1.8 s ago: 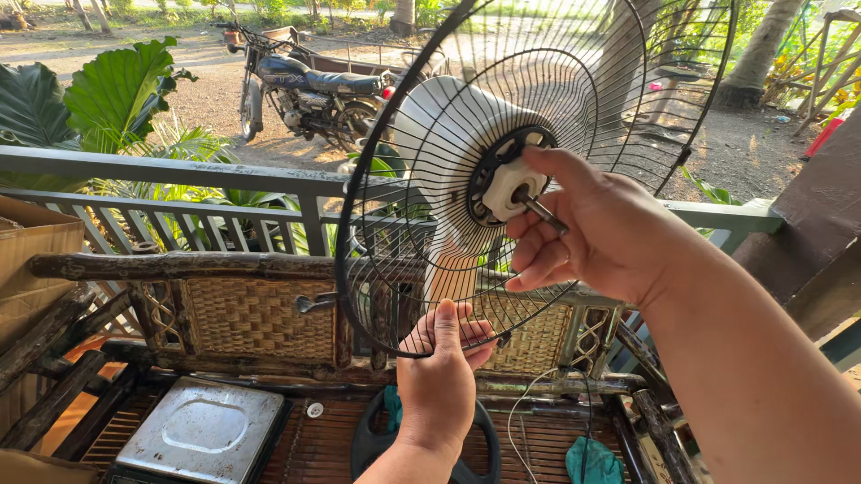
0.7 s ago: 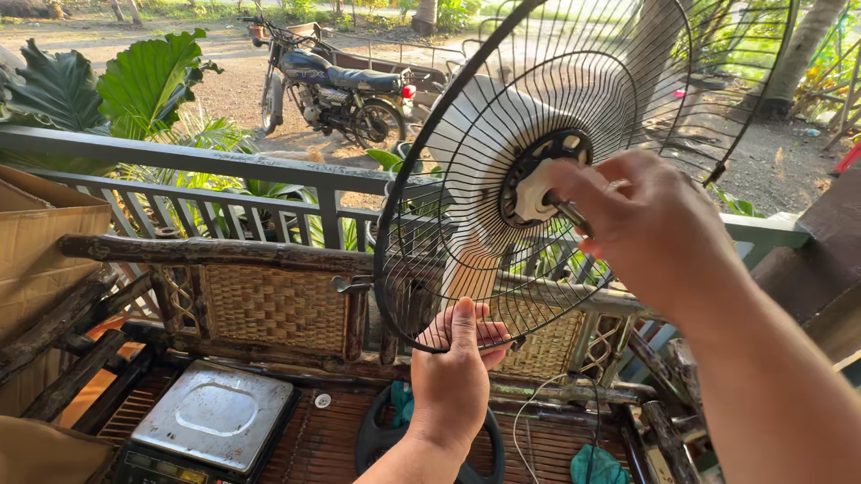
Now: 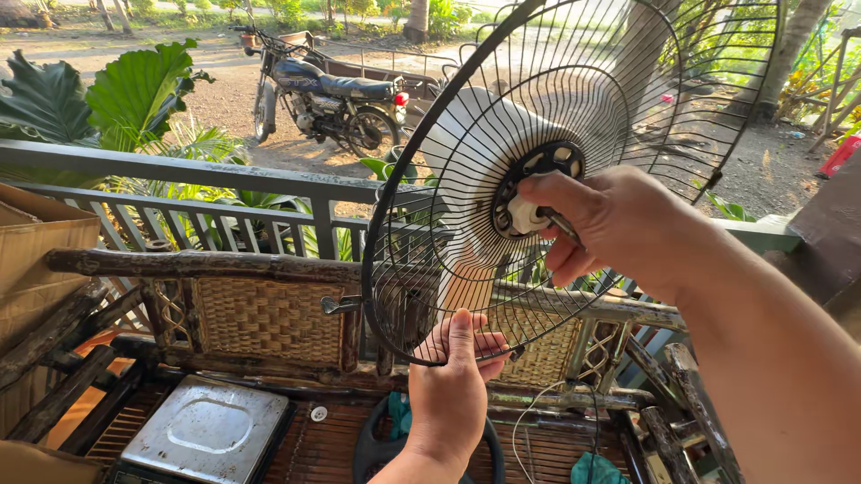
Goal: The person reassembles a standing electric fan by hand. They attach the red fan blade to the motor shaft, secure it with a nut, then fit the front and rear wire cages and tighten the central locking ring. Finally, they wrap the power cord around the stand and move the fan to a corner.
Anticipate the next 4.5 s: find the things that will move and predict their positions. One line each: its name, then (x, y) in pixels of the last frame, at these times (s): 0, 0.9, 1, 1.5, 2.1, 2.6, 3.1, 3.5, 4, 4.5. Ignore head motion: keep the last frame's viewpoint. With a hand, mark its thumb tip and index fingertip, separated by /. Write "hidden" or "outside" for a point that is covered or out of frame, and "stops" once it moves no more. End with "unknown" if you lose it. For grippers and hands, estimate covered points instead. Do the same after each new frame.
white ribbed locking ring: (530, 210) (556, 200) (552, 196) (549, 185) (537, 193) (546, 203) (549, 187) (565, 197) (515, 205) (553, 215)
black rear wire cage: (558, 168) (588, 172) (591, 179) (595, 184) (607, 187) (621, 201) (627, 173) (649, 184) (613, 185) (632, 200)
white standing fan body: (478, 181) (493, 181) (491, 179) (497, 166) (499, 159) (505, 156) (505, 148) (503, 158) (499, 150) (524, 156)
left hand: (462, 314)/(487, 321) (455, 345)/(470, 314) (431, 273)/(441, 247) (472, 150)/(508, 170) (489, 128)/(510, 145) (480, 129)/(510, 148) (489, 123)/(502, 147) (482, 132)/(510, 146) (475, 128)/(506, 144) (490, 141)/(504, 155)
right hand: (520, 177)/(542, 236) (533, 216)/(595, 213) (534, 212)/(592, 215) (535, 220)/(618, 243) (568, 179)/(569, 234) (587, 191)/(569, 226) (548, 247)/(613, 249) (562, 243)/(574, 231) (572, 203)/(534, 257) (559, 249)/(617, 272)

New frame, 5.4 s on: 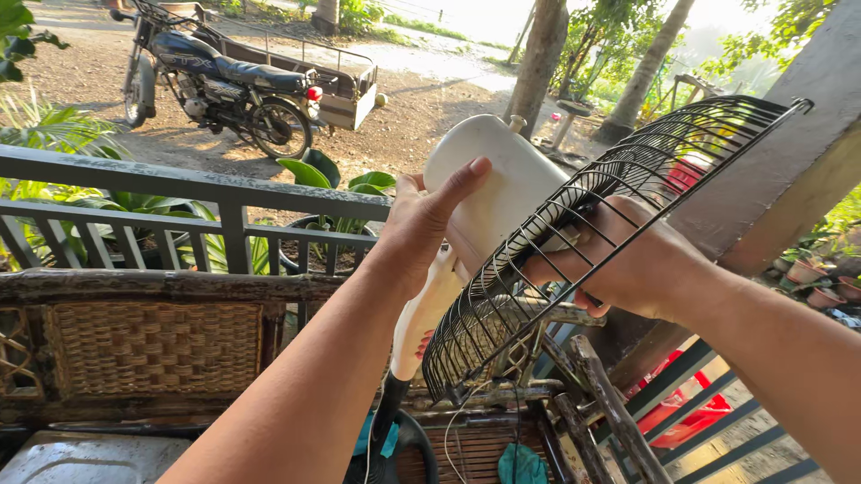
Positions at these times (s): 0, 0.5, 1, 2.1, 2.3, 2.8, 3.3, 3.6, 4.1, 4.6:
white ribbed locking ring: (558, 238) (555, 236) (529, 266) (558, 218) (575, 228) (575, 228) (575, 228) (575, 228) hidden hidden
black rear wire cage: (592, 229) (584, 222) (566, 233) (578, 189) (576, 199) (606, 198) stops
left hand: (478, 170)/(440, 178) (468, 164)/(439, 174) (464, 150)/(427, 132) (507, 126)/(484, 77) (487, 130)/(436, 97) (528, 204)/(518, 91) (540, 262)/(530, 228) (538, 254)/(531, 219) (578, 332)/(632, 270) unknown
right hand: (566, 282)/(534, 293) (522, 248)/(526, 261) (555, 257)/(548, 286) (555, 202)/(528, 248) (559, 227)/(524, 269) (556, 253)/(540, 292) (571, 249)/(555, 240) (588, 246)/(569, 218) (683, 361)/(618, 306) unknown

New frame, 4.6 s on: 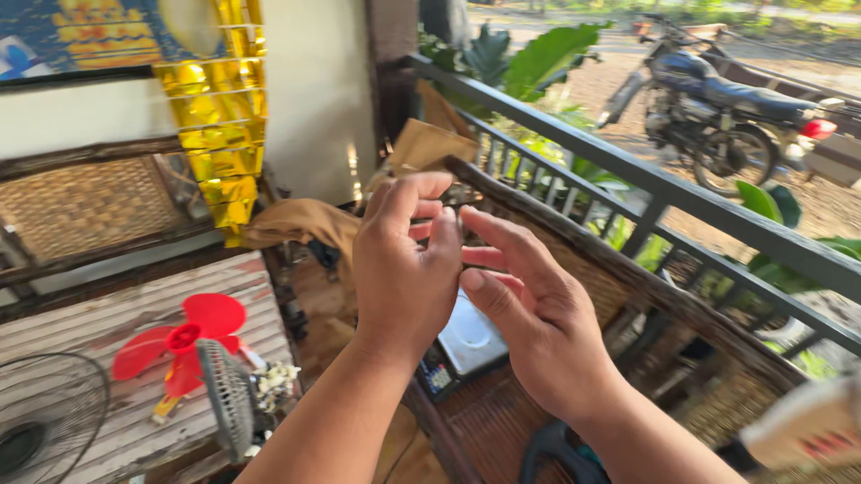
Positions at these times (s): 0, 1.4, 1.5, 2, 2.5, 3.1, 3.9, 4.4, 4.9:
red fan blade: (183, 339) (183, 339) (183, 339) (183, 339) (152, 334) (344, 210) (572, 293) outside outside
left hand: (440, 211)/(444, 176) (137, 346)/(141, 353) (142, 362)/(147, 375) (165, 405)/(171, 417) (159, 384)/(163, 385) (304, 279)/(306, 277) (498, 289)/(506, 308) (722, 417)/(726, 443) outside
right hand: (467, 281)/(465, 222) (238, 266)/(218, 291) (238, 262)/(217, 286) (253, 255)/(235, 279) (284, 273)/(268, 288) (385, 243)/(369, 253) (640, 335)/(629, 313) outside unknown

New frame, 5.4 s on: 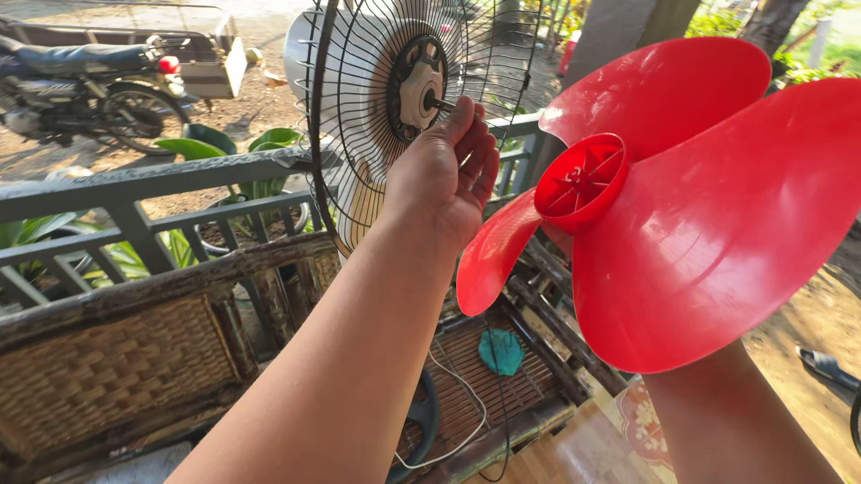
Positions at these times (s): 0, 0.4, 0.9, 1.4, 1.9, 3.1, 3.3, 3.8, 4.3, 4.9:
black rear wire cage: (420, 94) (420, 94) (420, 94) (420, 94) (435, 105) (461, 145) (442, 145) (420, 144) (411, 143) (382, 137)
white standing fan body: (343, 94) (343, 94) (343, 94) (343, 94) (373, 86) (419, 106) (429, 110) (440, 112) (450, 110) (452, 103)
red fan blade: (585, 184) (543, 169) (533, 135) (518, 133) (516, 133) (512, 145) (516, 140) (510, 134) (500, 138) (494, 126)
left hand: (463, 101)/(469, 112) (475, 145)/(475, 171) (428, 168)/(427, 98) (194, 12)/outside (311, 61)/(299, 108) (330, 77)/(324, 104) (328, 86)/(319, 108) (326, 88)/(318, 111) (335, 87)/(321, 111) (335, 73)/(323, 107)
right hand: (667, 139)/(619, 95) (611, 138)/(573, 94) (562, 128)/(532, 90) (551, 150)/(551, 91) (521, 154)/(534, 102) (526, 156)/(534, 116) (539, 154)/(544, 119) (519, 146)/(522, 108) (508, 143)/(512, 103) (486, 139)/(498, 95)

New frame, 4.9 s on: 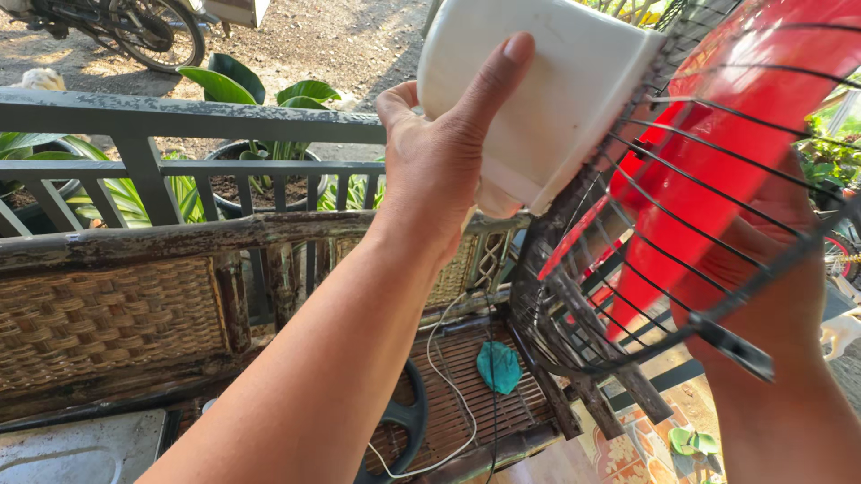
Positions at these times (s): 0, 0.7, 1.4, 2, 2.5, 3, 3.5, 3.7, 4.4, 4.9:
black rear wire cage: (652, 175) (519, 132) stops
white standing fan body: (538, 101) (503, 184) stops
red fan blade: (679, 161) (745, 158) (683, 227) stops
small white blade nut: (210, 406) (210, 406) (210, 406) (210, 406) (210, 406) (210, 406) (210, 406) (203, 387) (205, 420) (254, 476)
left hand: (519, 49)/(436, 82) (453, 242)/(435, 231) (366, 425)/(332, 392) outside (78, 450)/(28, 465) (81, 449)/(35, 461) (80, 463)/(46, 470) (82, 466)/(48, 471) (71, 483)/outside (91, 480)/outside
right hand: (687, 180)/(709, 124) (696, 200)/(748, 121) (439, 464)/(427, 465) outside/(192, 459) (176, 463)/(160, 415) (226, 435)/(208, 417) (218, 422)/(208, 405) (212, 422)/(201, 403) (223, 424)/(210, 407) (266, 476)/(252, 468)

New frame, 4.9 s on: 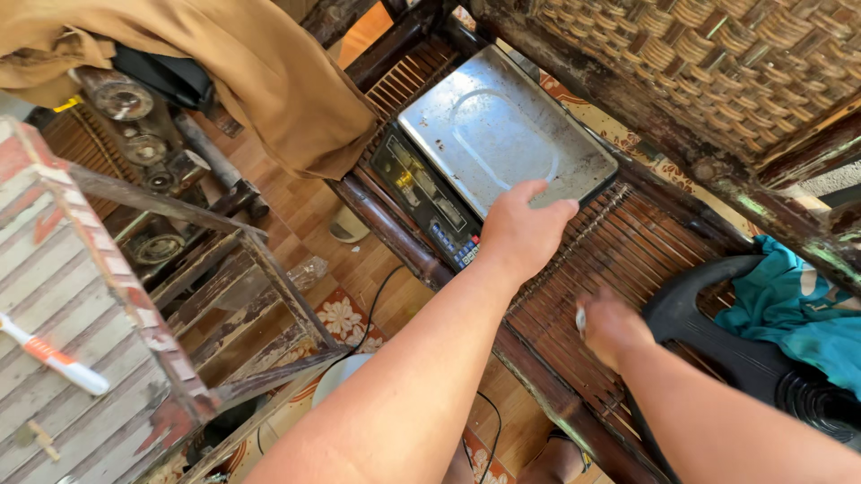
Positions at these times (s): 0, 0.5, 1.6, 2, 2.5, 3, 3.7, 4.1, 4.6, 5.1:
small white blade nut: (581, 319) (667, 335) hidden hidden hidden hidden hidden hidden hidden hidden
left hand: (571, 204)/(541, 183) (657, 231)/(617, 202) unknown
right hand: (590, 332)/(584, 309) (629, 293)/(638, 294) unknown

